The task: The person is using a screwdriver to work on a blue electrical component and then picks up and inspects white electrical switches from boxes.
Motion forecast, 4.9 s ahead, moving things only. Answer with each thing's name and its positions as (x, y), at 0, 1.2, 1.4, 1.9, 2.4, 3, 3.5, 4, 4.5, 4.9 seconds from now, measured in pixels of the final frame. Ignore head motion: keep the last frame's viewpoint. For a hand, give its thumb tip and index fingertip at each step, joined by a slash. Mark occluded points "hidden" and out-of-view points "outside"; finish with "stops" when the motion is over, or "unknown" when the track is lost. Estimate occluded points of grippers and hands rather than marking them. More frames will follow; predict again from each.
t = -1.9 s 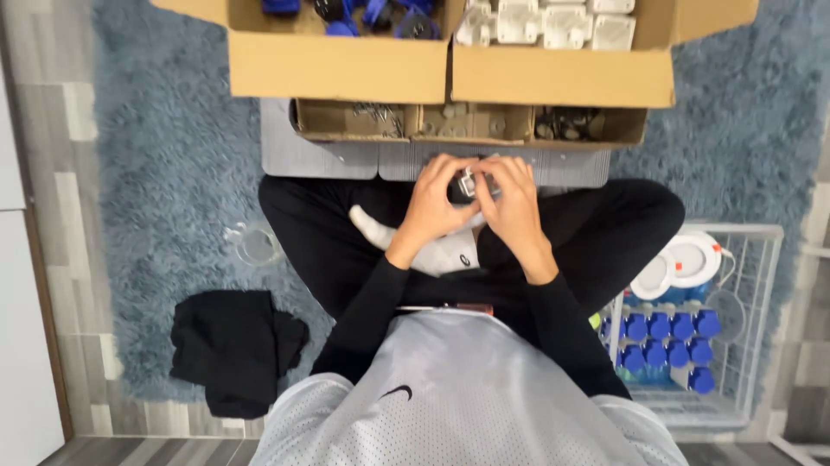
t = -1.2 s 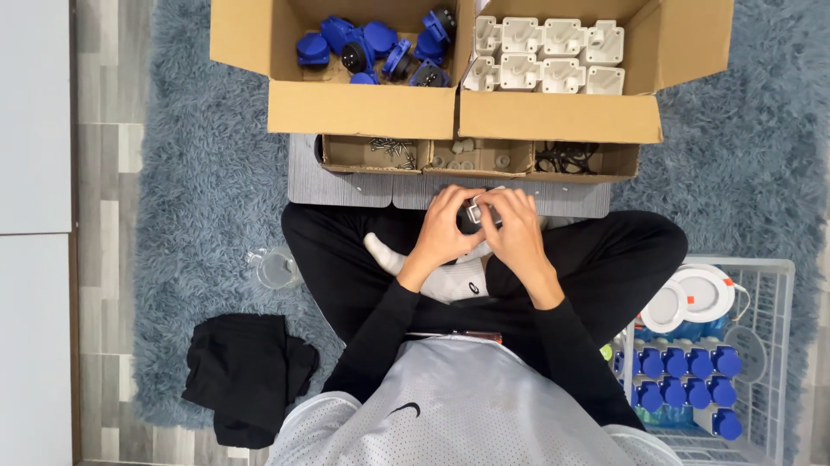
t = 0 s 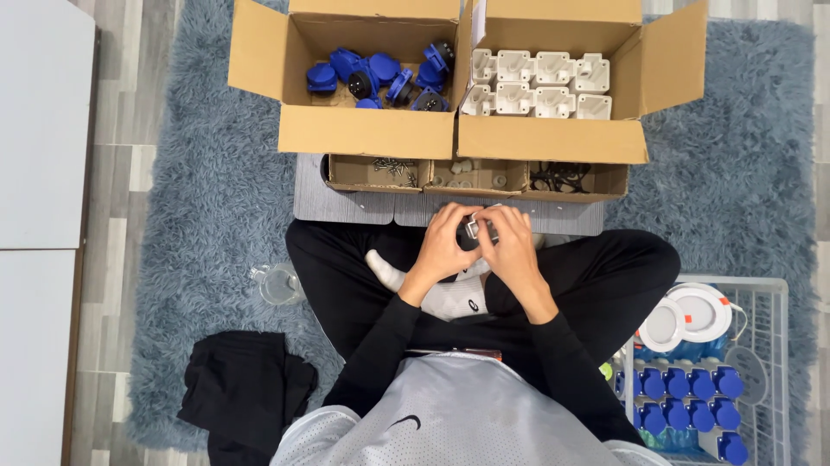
white plastic socket housing: (475, 225) (454, 241) (456, 247) stops
left hand: (484, 247)/(482, 208) (459, 248)/(456, 217) (467, 262)/(459, 233) (449, 249)/(451, 215) (454, 256)/(452, 216) (457, 262)/(455, 220) (457, 267)/(456, 222) (459, 264)/(456, 222) (462, 263)/(463, 228) (458, 259)/(458, 224)
right hand: (480, 221)/(475, 220) (496, 221)/(491, 216) (485, 231)/(483, 218) (466, 265)/(474, 224) (471, 261)/(478, 219) (466, 267)/(470, 226) stops

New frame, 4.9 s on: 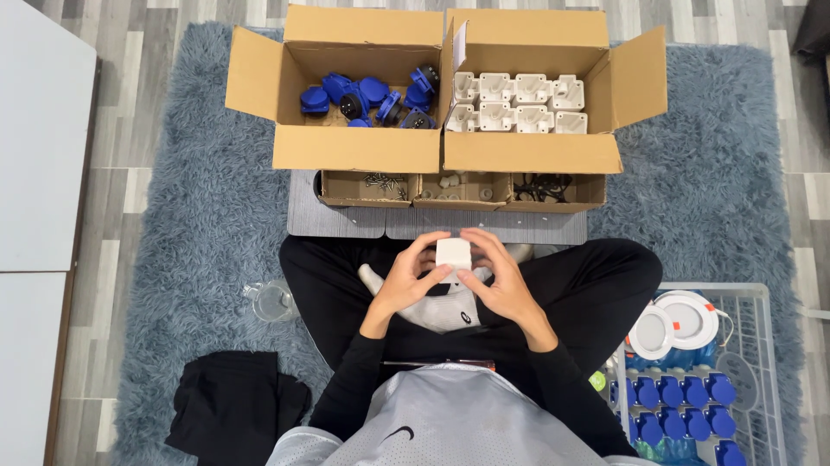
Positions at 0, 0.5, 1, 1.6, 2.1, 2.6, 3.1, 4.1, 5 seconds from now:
left hand: (449, 269)/(448, 236) (451, 275)/(448, 234) (435, 252)/(447, 233) (456, 278)/(452, 234) (452, 270)/(447, 229) (454, 270)/(449, 230) (451, 269)/(450, 231) (452, 272)/(448, 230) (439, 259)/(449, 236)

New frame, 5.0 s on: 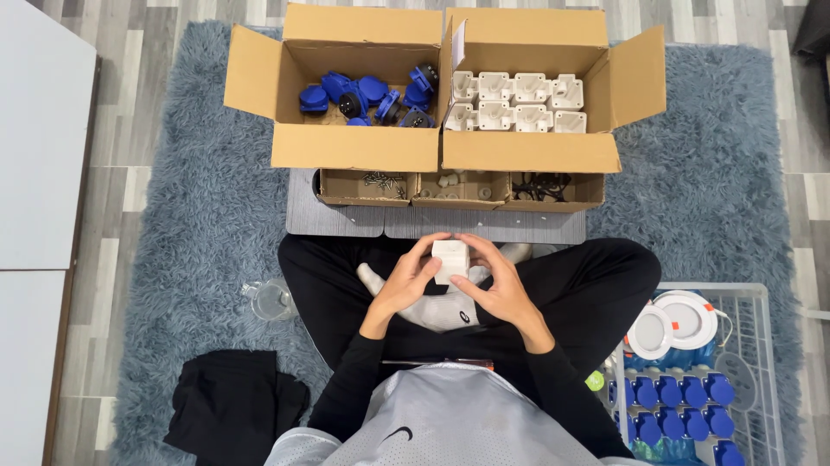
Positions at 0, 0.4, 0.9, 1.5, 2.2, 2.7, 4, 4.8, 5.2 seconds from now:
left hand: (440, 260)/(449, 236) (447, 269)/(448, 239) (452, 273)/(446, 234) (450, 276)/(447, 233) (451, 276)/(449, 239) (447, 268)/(446, 231) (448, 272)/(448, 236) (449, 275)/(449, 235) (453, 280)/(449, 237)

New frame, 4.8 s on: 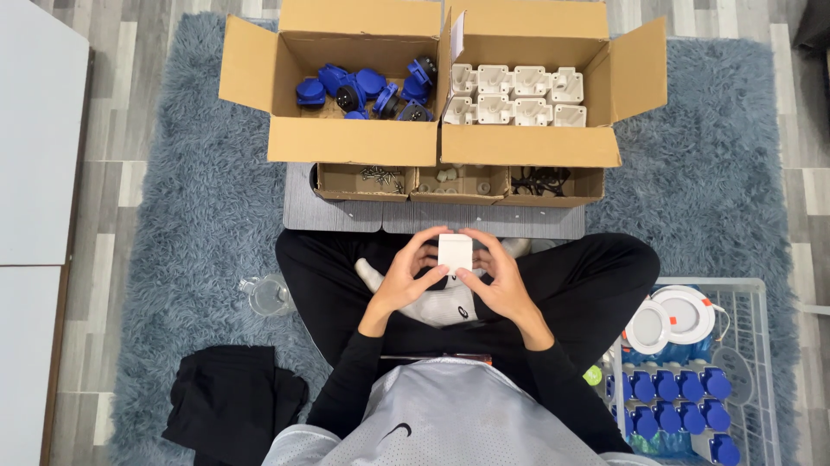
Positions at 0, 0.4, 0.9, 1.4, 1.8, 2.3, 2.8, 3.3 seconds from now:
left hand: (448, 270)/(447, 229) (451, 275)/(447, 231) (436, 254)/(447, 233) (454, 277)/(452, 237) (443, 258)/(446, 232) (452, 269)/(448, 236) (439, 254)/(443, 228) (450, 279)/(450, 246)

